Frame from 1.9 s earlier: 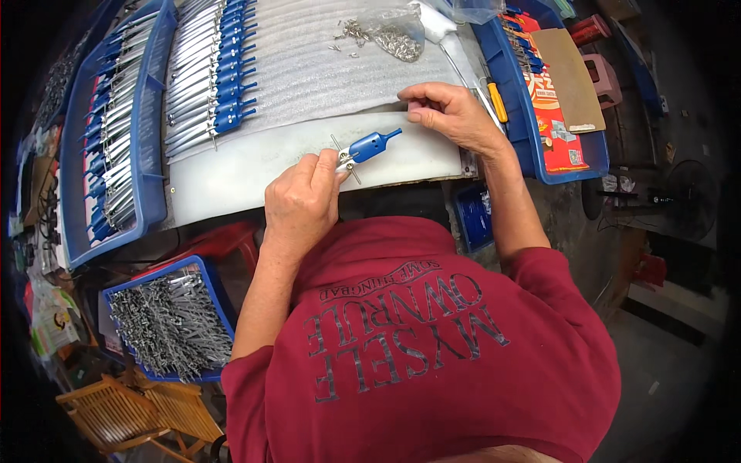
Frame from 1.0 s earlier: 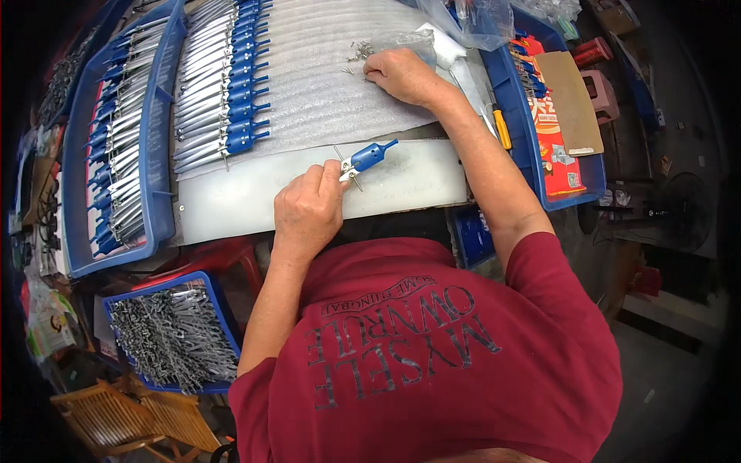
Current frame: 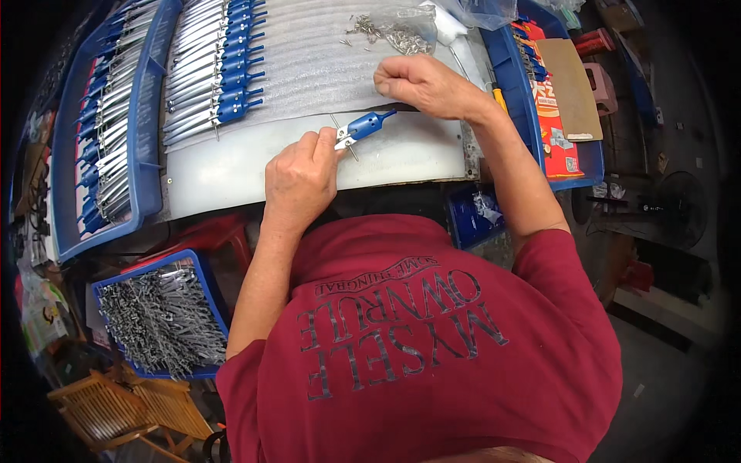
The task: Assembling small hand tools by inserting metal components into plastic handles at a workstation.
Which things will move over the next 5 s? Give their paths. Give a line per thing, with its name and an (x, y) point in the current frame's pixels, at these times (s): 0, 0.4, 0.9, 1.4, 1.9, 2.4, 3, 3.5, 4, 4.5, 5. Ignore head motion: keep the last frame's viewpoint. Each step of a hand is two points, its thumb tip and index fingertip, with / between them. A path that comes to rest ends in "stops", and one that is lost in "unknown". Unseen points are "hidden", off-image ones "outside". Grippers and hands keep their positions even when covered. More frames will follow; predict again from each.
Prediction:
right hand: (379, 86)/(390, 89) (379, 118)/(385, 115) (379, 119)/(385, 117) (374, 120)/(386, 113) (368, 50)/(372, 46) (371, 47)/(374, 50) (382, 112)/(383, 112) (381, 121)/(385, 119) (383, 125)/(384, 122) (379, 129)/(386, 121) (373, 124)/(365, 114)

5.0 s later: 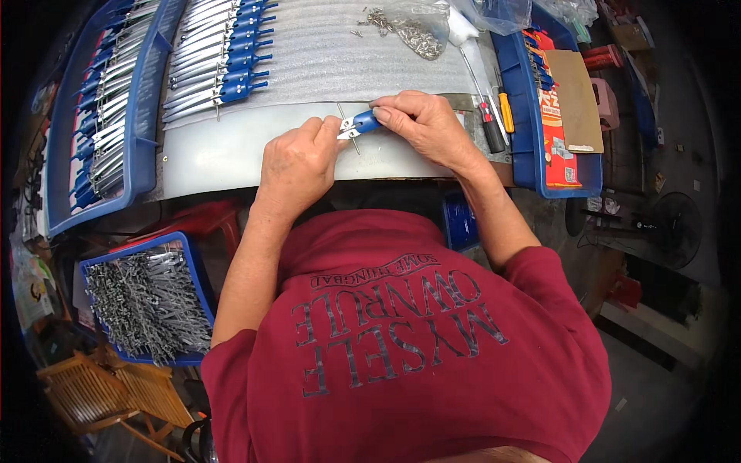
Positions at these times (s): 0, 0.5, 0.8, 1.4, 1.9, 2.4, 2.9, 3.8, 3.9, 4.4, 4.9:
metal drawing compass with blue plastic head: (353, 125) (357, 131) (359, 131) (360, 131) (361, 133) (364, 140) (370, 141) (369, 138) (369, 137) (369, 140) (370, 145)
right hand: (379, 116)/(371, 106) (377, 116)/(368, 114) (381, 113)/(371, 110) (382, 117)/(375, 118) (383, 123)/(378, 122) (388, 130)/(381, 129) (391, 133)/(388, 137) (406, 113)/(391, 128) (409, 109)/(390, 130) (392, 139)/(387, 137) (392, 145)/(390, 143)

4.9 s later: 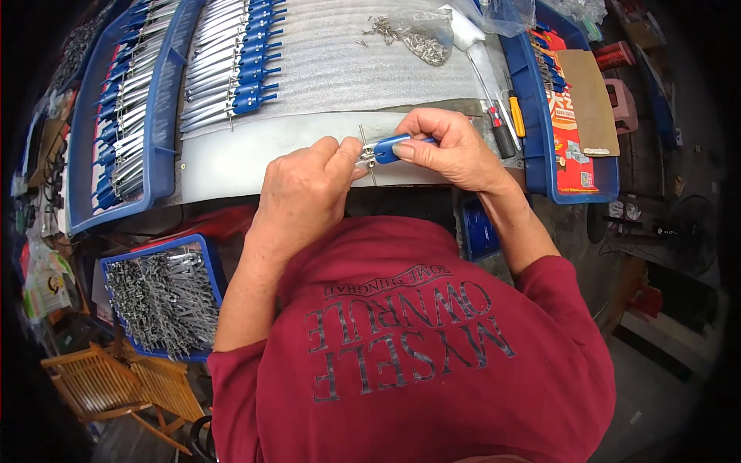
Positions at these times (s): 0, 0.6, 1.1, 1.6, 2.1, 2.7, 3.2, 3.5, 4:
right hand: (395, 152)/(394, 150) (391, 153)/(399, 154) (391, 160)/(401, 160) (388, 151)/(394, 146) (394, 155)/(390, 121) (398, 144)/(388, 127) (394, 146)/(385, 138) (393, 156)/(387, 149) (394, 171)/(395, 165)

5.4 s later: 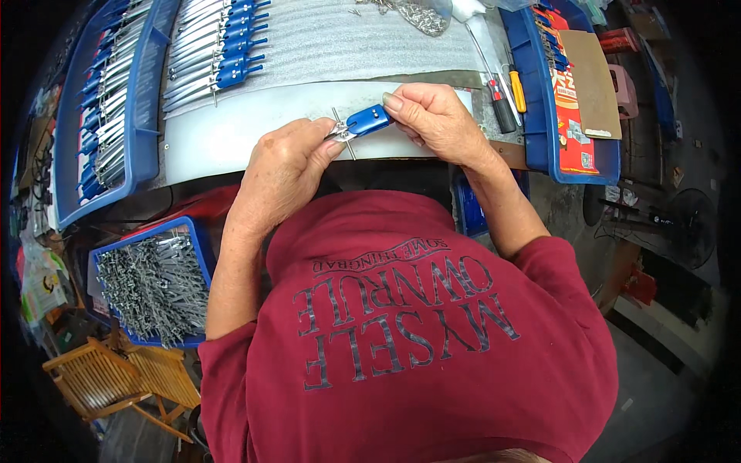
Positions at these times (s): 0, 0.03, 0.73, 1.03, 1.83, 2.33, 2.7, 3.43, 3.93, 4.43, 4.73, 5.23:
metal drawing compass with blue plastic head: (347, 127) (348, 128) (353, 131) (352, 128) outside outside outside outside hidden hidden hidden hidden
left hand: (338, 146)/(334, 129) (338, 147)/(334, 130) (334, 151)/(332, 133) (338, 147)/(332, 133) (250, 9)/outside outside outside outside (195, 111)/(172, 102) (142, 319)/(140, 322) (159, 338)/(159, 340) (167, 327)/(157, 324)
right hand: (385, 103)/(389, 127) (384, 104)/(388, 128) (376, 122)/(381, 129) (372, 122)/(381, 124) (380, 98)/(380, 79) (383, 107)/(381, 91) unknown

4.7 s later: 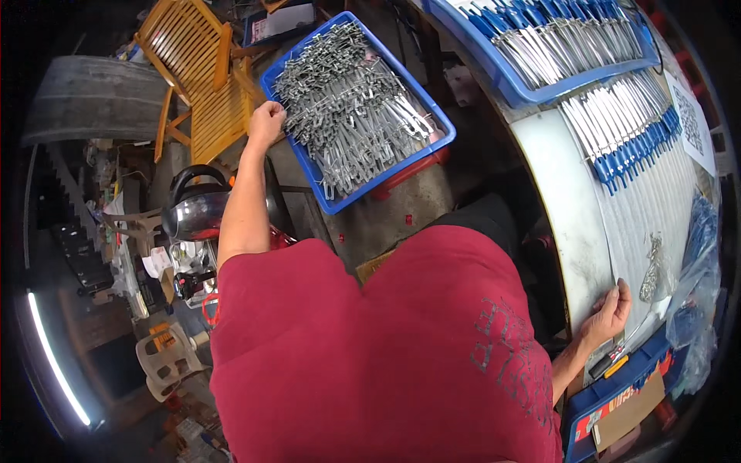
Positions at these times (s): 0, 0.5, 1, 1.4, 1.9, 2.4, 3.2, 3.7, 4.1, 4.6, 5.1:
bare metal compass legs with cross screw: hidden hidden hidden hidden (283, 113) (329, 62) (593, 250) (599, 273) (594, 266) (590, 280) (590, 281)
left hand: (283, 112)/(278, 112) (302, 120)/(300, 107) (304, 123)/(310, 111) (295, 124)/(293, 118) (270, 111)/(272, 111) (309, 50)/(312, 41) (614, 229)/(611, 225) (610, 256)/(619, 253) (607, 258)/(611, 252) (602, 273)/(605, 269) (601, 274)/(603, 272)

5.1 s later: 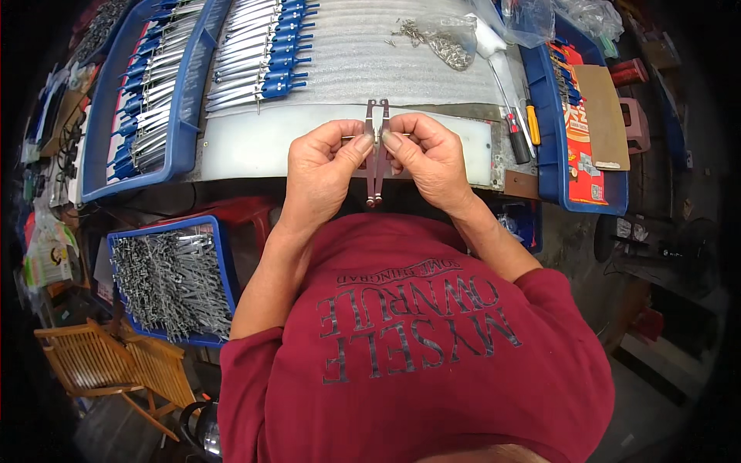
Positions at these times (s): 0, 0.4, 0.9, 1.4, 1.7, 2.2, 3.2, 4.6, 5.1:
right hand: (387, 138)/(382, 133) (387, 141)/(385, 137) (390, 140)/(385, 137) (392, 142)/(389, 141) (392, 142)/(391, 142) (393, 137)/(389, 139) (395, 136)/(392, 138) stops

